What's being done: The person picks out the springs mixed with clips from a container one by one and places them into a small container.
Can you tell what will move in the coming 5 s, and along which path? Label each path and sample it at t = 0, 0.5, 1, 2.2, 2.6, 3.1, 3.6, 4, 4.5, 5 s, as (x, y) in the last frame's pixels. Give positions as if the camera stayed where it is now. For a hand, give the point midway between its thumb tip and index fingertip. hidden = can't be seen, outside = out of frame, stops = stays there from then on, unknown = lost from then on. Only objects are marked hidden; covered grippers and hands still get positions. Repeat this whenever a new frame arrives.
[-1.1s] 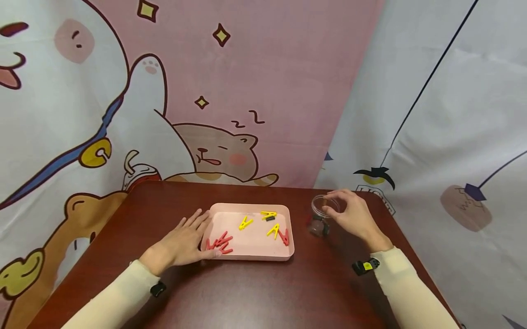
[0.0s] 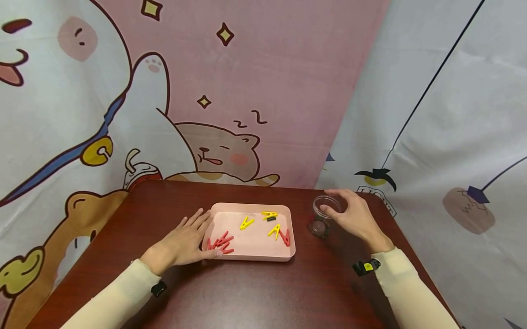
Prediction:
right hand: (329, 200) (327, 200) (318, 202) (290, 209) (281, 214) (275, 220) (274, 222) (271, 225) stops

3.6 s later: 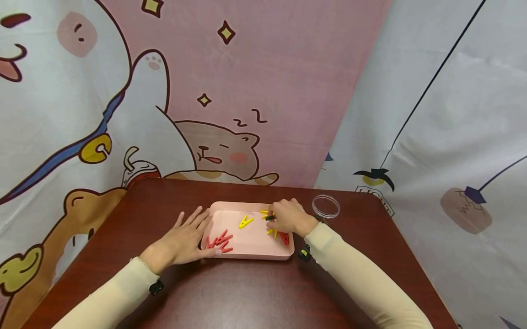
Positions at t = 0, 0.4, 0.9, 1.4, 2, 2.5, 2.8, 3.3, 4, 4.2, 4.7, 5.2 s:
small black binder clip: (270, 218) (267, 220) (266, 219) (266, 219) (265, 216) (268, 213) (272, 210) (284, 207) (313, 204) (318, 204) (326, 206) hidden
right hand: (273, 221) (270, 224) (269, 225) (270, 224) (268, 220) (271, 216) (276, 213) (289, 209) (317, 206) (323, 206) (331, 205) unknown

